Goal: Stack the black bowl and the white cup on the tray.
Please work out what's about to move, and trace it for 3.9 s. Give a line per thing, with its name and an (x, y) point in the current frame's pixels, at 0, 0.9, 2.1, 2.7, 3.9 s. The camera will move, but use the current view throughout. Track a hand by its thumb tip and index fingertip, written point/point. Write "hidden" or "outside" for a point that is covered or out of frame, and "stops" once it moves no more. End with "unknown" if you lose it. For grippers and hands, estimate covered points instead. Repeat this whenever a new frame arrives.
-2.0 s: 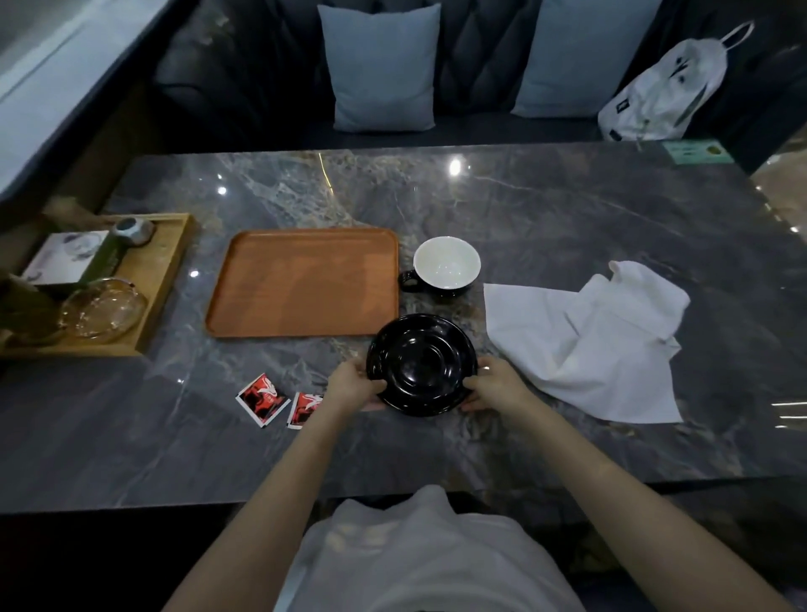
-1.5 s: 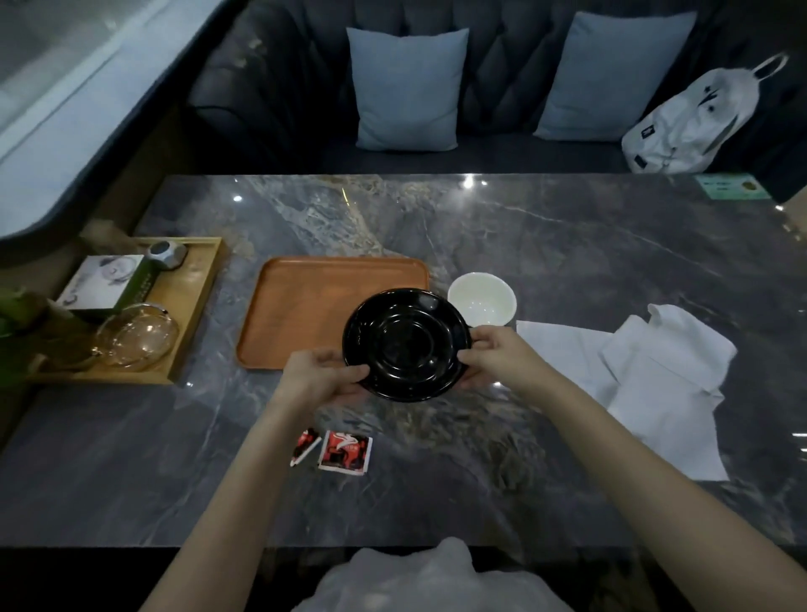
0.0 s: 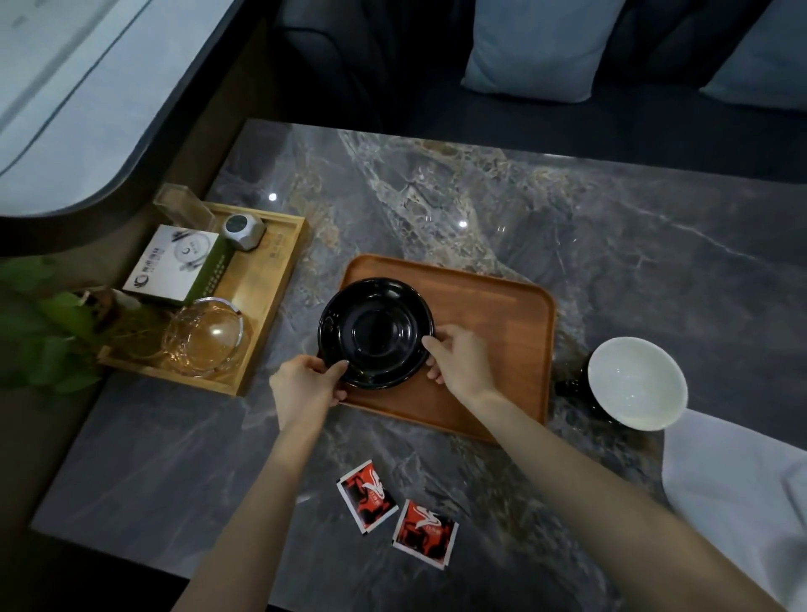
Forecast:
cup, white inside and black outside: (632, 385) (632, 385) (508, 311) (377, 322) (375, 324)
left hand: (340, 362)/(327, 366) (579, 398)/(578, 352) (443, 348)/(451, 333) (326, 365)/(332, 338) (350, 334)/(330, 325)
right hand: (429, 335)/(425, 333) (706, 399)/(712, 358) (575, 318)/(547, 300) (424, 313)/(408, 303) (484, 347)/(478, 357)

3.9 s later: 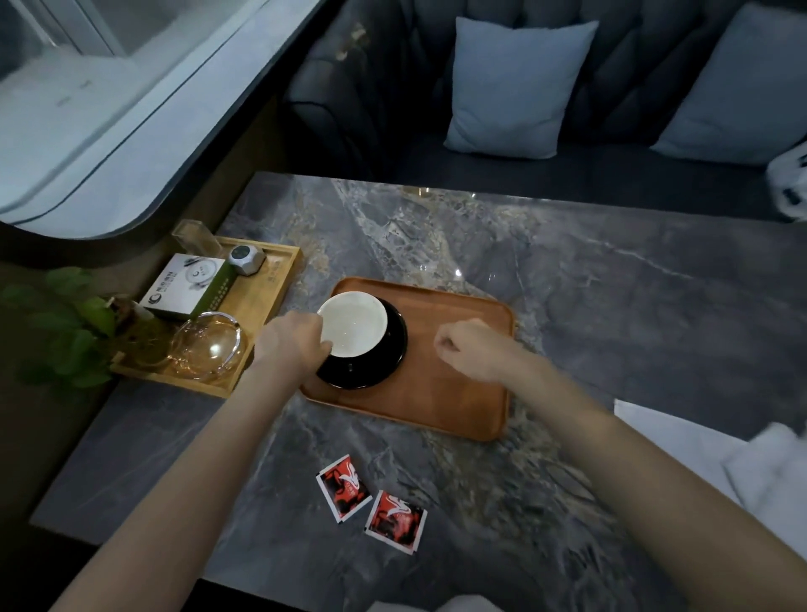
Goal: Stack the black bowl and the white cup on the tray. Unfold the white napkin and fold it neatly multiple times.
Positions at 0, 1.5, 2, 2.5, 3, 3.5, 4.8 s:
white cloth napkin: (731, 473) (784, 519) (713, 457) (685, 419) (750, 571) (639, 505) (636, 473)
left hand: (329, 335)/(312, 329) (653, 466)/(661, 449) (718, 356)/(739, 368) (726, 287)/(762, 302) (677, 339)/(746, 393) (568, 338)/(564, 336) (610, 408)/(598, 368)
right hand: (442, 343)/(439, 354) (713, 445)/(704, 467) (754, 377)/(747, 380) (746, 440)/(734, 404) outside (738, 416)/(726, 406) (743, 344)/(732, 348)

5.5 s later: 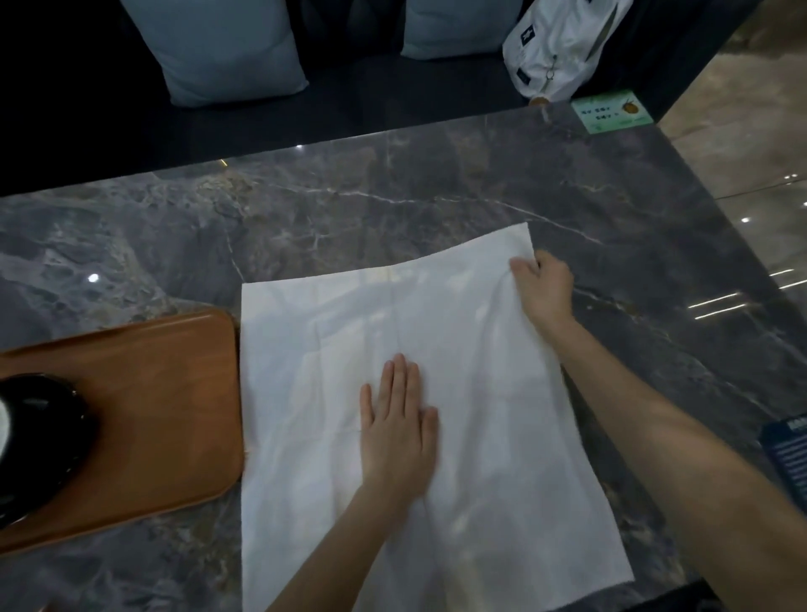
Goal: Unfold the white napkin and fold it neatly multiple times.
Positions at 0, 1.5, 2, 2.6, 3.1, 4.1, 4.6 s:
white cloth napkin: (416, 429) (415, 428) (415, 426) (422, 404) (418, 400) (436, 494) (440, 504)
left hand: (426, 405)/(409, 360) (378, 503)/(359, 448) (360, 478)/(352, 446) (363, 284)/(366, 265) (360, 290)/(355, 273) (365, 486)/(366, 479) (342, 606)/(389, 605)
right hand: (518, 259)/(518, 275) (452, 479)/(473, 428) (463, 459)/(471, 423) (440, 263)/(429, 259) (445, 275)/(433, 257) (570, 466)/(536, 456) (588, 567)/(552, 554)

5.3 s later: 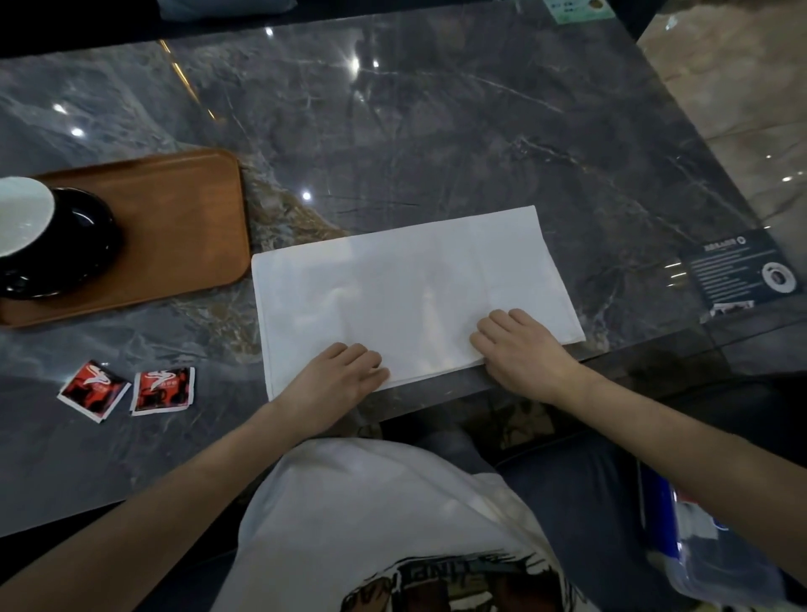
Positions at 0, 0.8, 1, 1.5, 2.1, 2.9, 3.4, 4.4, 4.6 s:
white cloth napkin: (414, 300) (414, 302) (415, 301) (418, 303) (424, 301) (423, 302) (425, 305) (416, 268) (412, 276)
left hand: (352, 389)/(377, 378) (367, 393)/(390, 385) (363, 399)/(390, 387) (369, 407)/(387, 386) (282, 416)/(290, 415) (336, 280)/(315, 248) (350, 268)/(336, 237) unknown
right hand: (506, 355)/(493, 349) (499, 363)/(489, 364) (493, 365)/(489, 368) (404, 329)/(403, 288) (405, 332)/(404, 292) (384, 285)/(394, 240) (386, 283)/(396, 242) (361, 218)/(363, 192) (432, 213)/(435, 183)

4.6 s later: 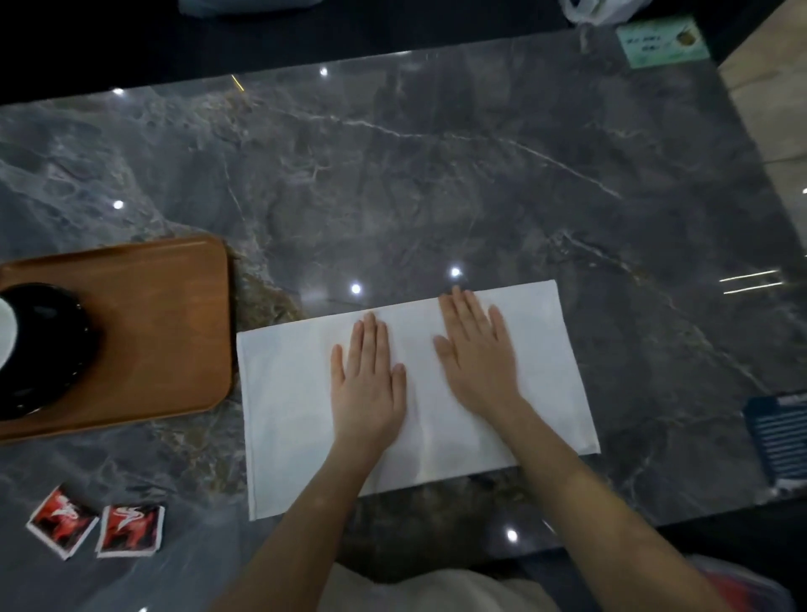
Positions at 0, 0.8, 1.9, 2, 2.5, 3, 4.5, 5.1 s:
white cloth napkin: (414, 394) (411, 395) (407, 394) (409, 393) (385, 403) (317, 430) (321, 417) (323, 410)
left hand: (392, 359)/(371, 319) (394, 360)/(372, 321) (429, 380)/(408, 336) (430, 380)/(408, 336) (433, 375)/(409, 330) (376, 451)/(353, 370) (248, 490)/(248, 497) (291, 414)/(294, 381)
right hand: (441, 334)/(450, 291) (463, 418)/(480, 372) (533, 355)/(549, 354) (534, 355)/(546, 349) (500, 331)/(494, 345) (347, 348)/(338, 335) (248, 329)/(251, 331) (273, 345)/(262, 332)

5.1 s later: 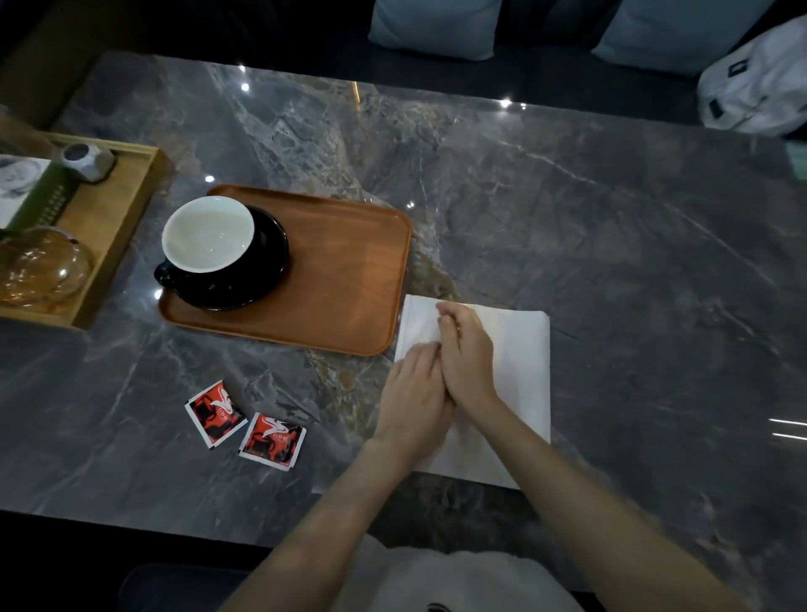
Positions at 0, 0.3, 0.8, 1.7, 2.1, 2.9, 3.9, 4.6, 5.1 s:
white cloth napkin: (477, 389) (471, 388) (472, 388) (472, 391) (469, 390) (473, 404) (482, 439) (475, 431) (473, 426)
left hand: (452, 382)/(449, 356) (460, 377)/(449, 331) (458, 369)/(449, 331) (449, 360)/(451, 329) (429, 315)/(447, 290) (427, 334)/(429, 307) (414, 435)/(453, 399) (401, 460)/(433, 432) (398, 441)/(433, 404)
right hand: (447, 317)/(436, 303) (446, 324)/(445, 298) (497, 358)/(522, 322) (537, 386)/(536, 378) (518, 348)/(517, 303) (519, 356)/(527, 336) (553, 425)/(527, 379) (553, 436)/(537, 388) (552, 466)/(534, 425)

